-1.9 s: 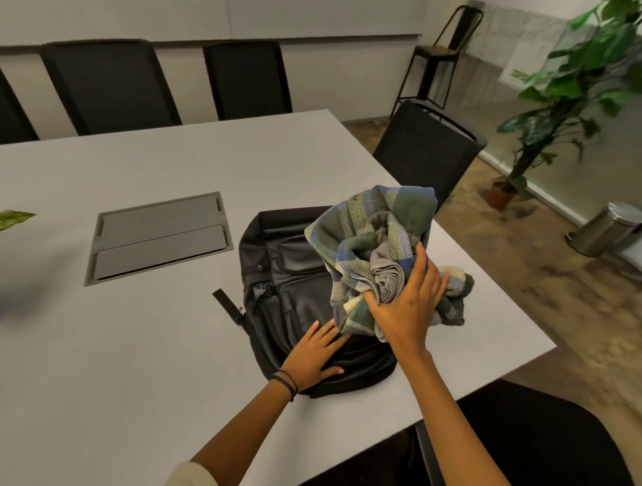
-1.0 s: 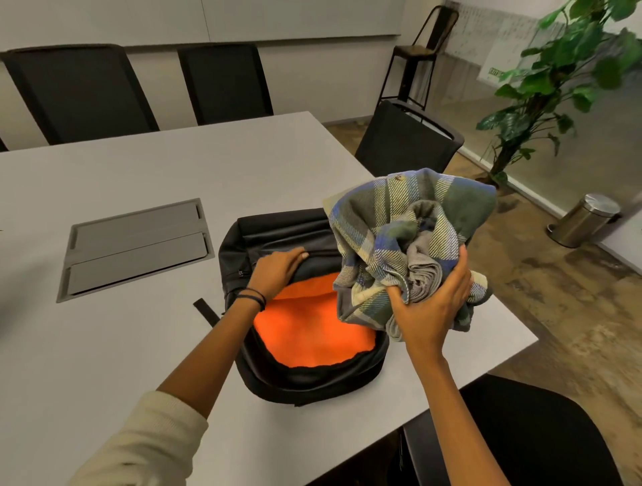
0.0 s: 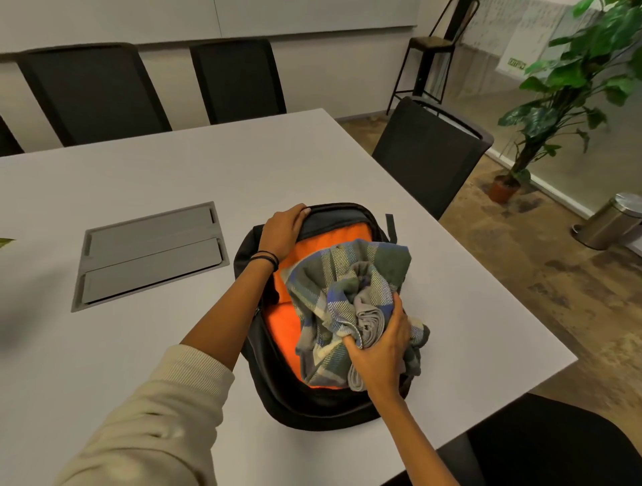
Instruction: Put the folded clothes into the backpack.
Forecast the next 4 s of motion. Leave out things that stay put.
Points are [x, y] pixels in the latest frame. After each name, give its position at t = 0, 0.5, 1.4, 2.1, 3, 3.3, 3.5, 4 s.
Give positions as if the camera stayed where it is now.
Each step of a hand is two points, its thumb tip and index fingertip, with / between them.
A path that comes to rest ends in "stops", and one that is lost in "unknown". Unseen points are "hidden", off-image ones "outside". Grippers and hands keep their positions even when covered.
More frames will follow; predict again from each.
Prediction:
folded plaid and gray clothes: [351, 309] [330, 317] [330, 318] [327, 328] [332, 328] [330, 328] [332, 329] [342, 330]
black backpack with orange lining: [321, 313] [321, 304] [316, 293] [314, 297] [311, 302] [312, 304] [311, 303] [310, 292]
left hand: [306, 209]/[306, 217] [305, 201]/[305, 202] [323, 205]/[326, 208] [315, 200]/[317, 203] [312, 208]/[316, 208] [313, 209]/[318, 209] [315, 210]/[320, 210] [324, 228]/[327, 219]
right hand: [338, 331]/[393, 292] [315, 332]/[363, 294] [323, 315]/[364, 288] [326, 301]/[364, 280] [358, 297]/[359, 277] [329, 319]/[341, 285] [320, 345]/[325, 309] [283, 350]/[291, 335]

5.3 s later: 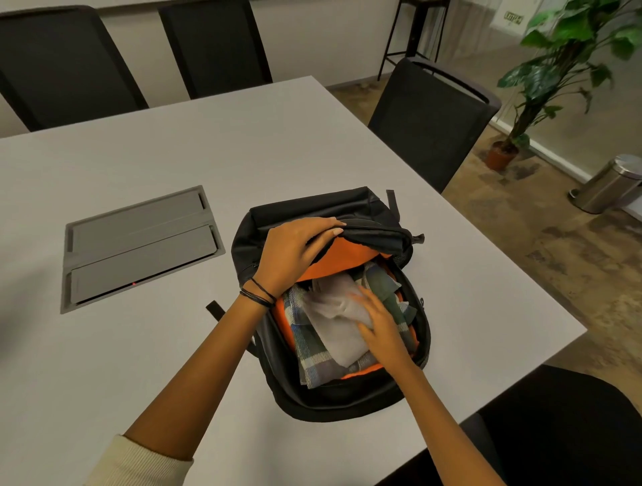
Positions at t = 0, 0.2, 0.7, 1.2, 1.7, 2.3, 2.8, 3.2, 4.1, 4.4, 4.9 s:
folded plaid and gray clothes: [341, 323] [339, 324] [338, 324] [337, 325] [343, 327] [346, 332] [358, 354] stops
left hand: [337, 231]/[340, 217] [336, 229]/[339, 217] [337, 231]/[341, 220] [341, 250]/[349, 238] [339, 267]/[349, 254] [347, 270]/[351, 256] [344, 274]/[349, 264] [343, 282]/[349, 271] [343, 283]/[349, 276] [344, 291]/[350, 282] [356, 320]/[359, 311]
right hand: [355, 317]/[350, 289] [353, 300]/[361, 278] [338, 358]/[335, 307] [344, 333]/[350, 291] [370, 310]/[373, 292] [390, 327]/[384, 309] [353, 378]/[350, 380] [353, 427]/[348, 405] [342, 392]/[336, 385] [315, 391]/[314, 373] [324, 394]/[314, 377]

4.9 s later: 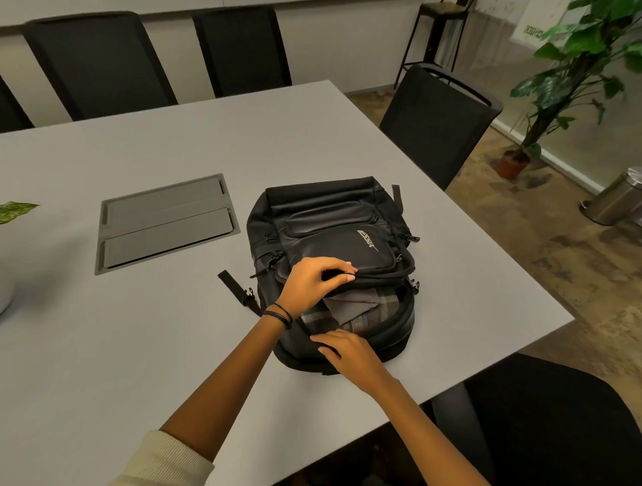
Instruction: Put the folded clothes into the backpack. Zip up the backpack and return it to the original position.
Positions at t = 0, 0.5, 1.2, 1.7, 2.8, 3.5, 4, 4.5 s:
left hand: [351, 276]/[354, 270] [351, 312]/[355, 306] [331, 333]/[348, 322] [262, 285]/[255, 275] [254, 268]/[249, 273] [249, 263]/[250, 250] [264, 262]/[266, 243] [265, 262]/[267, 246]
right hand: [320, 344]/[312, 330] [378, 339]/[384, 334] [356, 295]/[352, 304] [296, 271]/[290, 264] [270, 260]/[259, 256] [266, 266]/[270, 259] [260, 262]/[263, 258] [277, 311]/[280, 301]

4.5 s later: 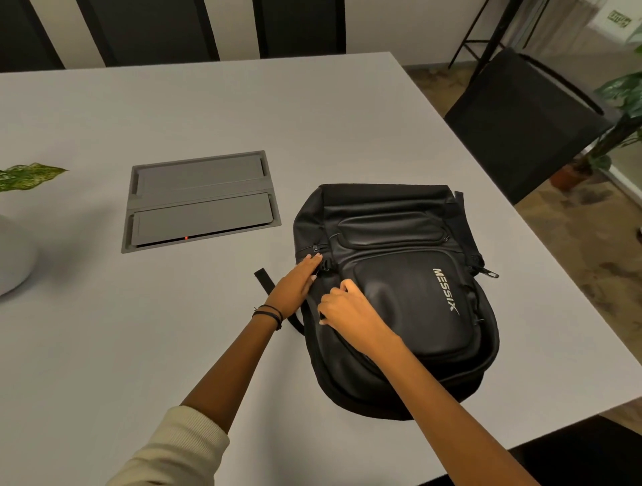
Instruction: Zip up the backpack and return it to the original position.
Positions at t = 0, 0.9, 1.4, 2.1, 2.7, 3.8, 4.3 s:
left hand: [316, 275]/[318, 254] [334, 309]/[323, 332] [328, 311]/[324, 327] [329, 309]/[323, 327] [380, 388]/[407, 361] [387, 384]/[397, 370] [435, 402]/[442, 374]
right hand: [327, 339]/[333, 330] [336, 324]/[332, 320] [352, 369]/[345, 363] [388, 403]/[386, 399] [388, 390]/[387, 382] [478, 399]/[482, 382] [473, 396]/[477, 395]

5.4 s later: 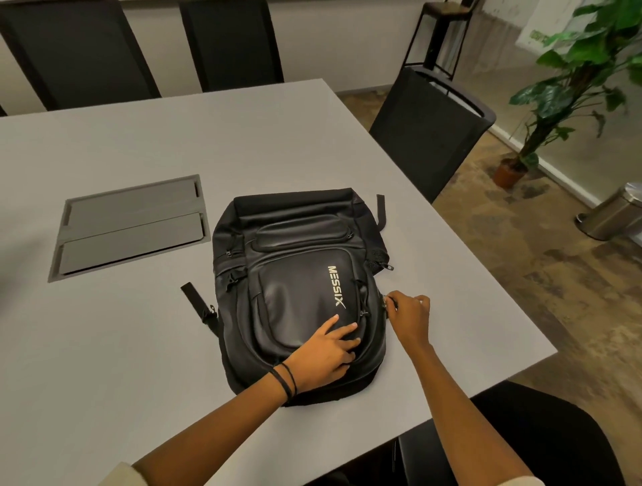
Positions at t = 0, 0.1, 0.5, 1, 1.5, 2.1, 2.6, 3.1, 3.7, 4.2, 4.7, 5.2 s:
black backpack with orange lining: [299, 291] [299, 292] [301, 293] [301, 295] [300, 291] [303, 220] [331, 174] [330, 175] [335, 159] [374, 140] [403, 135] [417, 145]
left hand: [347, 357]/[352, 348] [344, 367]/[348, 359] [281, 300]/[290, 281] [222, 329]/[230, 351] [227, 310]/[237, 327] [198, 179]/[227, 186] [297, 134]/[264, 107] [305, 132]/[273, 112] [334, 199]/[303, 186] [373, 187]/[338, 162] [401, 187]/[375, 147] [405, 181]/[384, 154]
right hand: [392, 295]/[389, 302] [390, 291]/[386, 299] [383, 300]/[392, 292] [380, 306]/[378, 321] [371, 303]/[368, 316] [380, 224]/[378, 228] [409, 177]/[403, 193] [369, 165]/[385, 138] [396, 119]/[401, 110] [430, 85]/[430, 79] [462, 77]/[459, 79] [482, 106]/[491, 96]

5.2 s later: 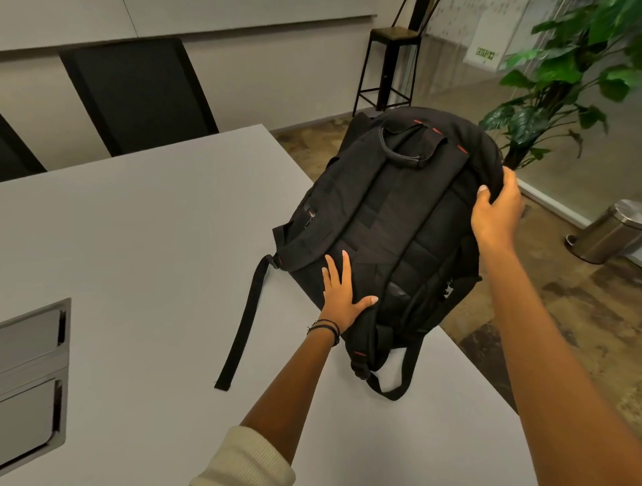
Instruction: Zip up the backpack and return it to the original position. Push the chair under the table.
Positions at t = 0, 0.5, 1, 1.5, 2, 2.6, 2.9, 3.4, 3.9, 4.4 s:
left hand: [379, 295]/[342, 251] [366, 322]/[342, 291] [327, 397]/[323, 378] outside outside outside unknown
right hand: [485, 184]/[495, 166] [473, 247]/[495, 215] [435, 348]/[427, 329] outside outside outside unknown

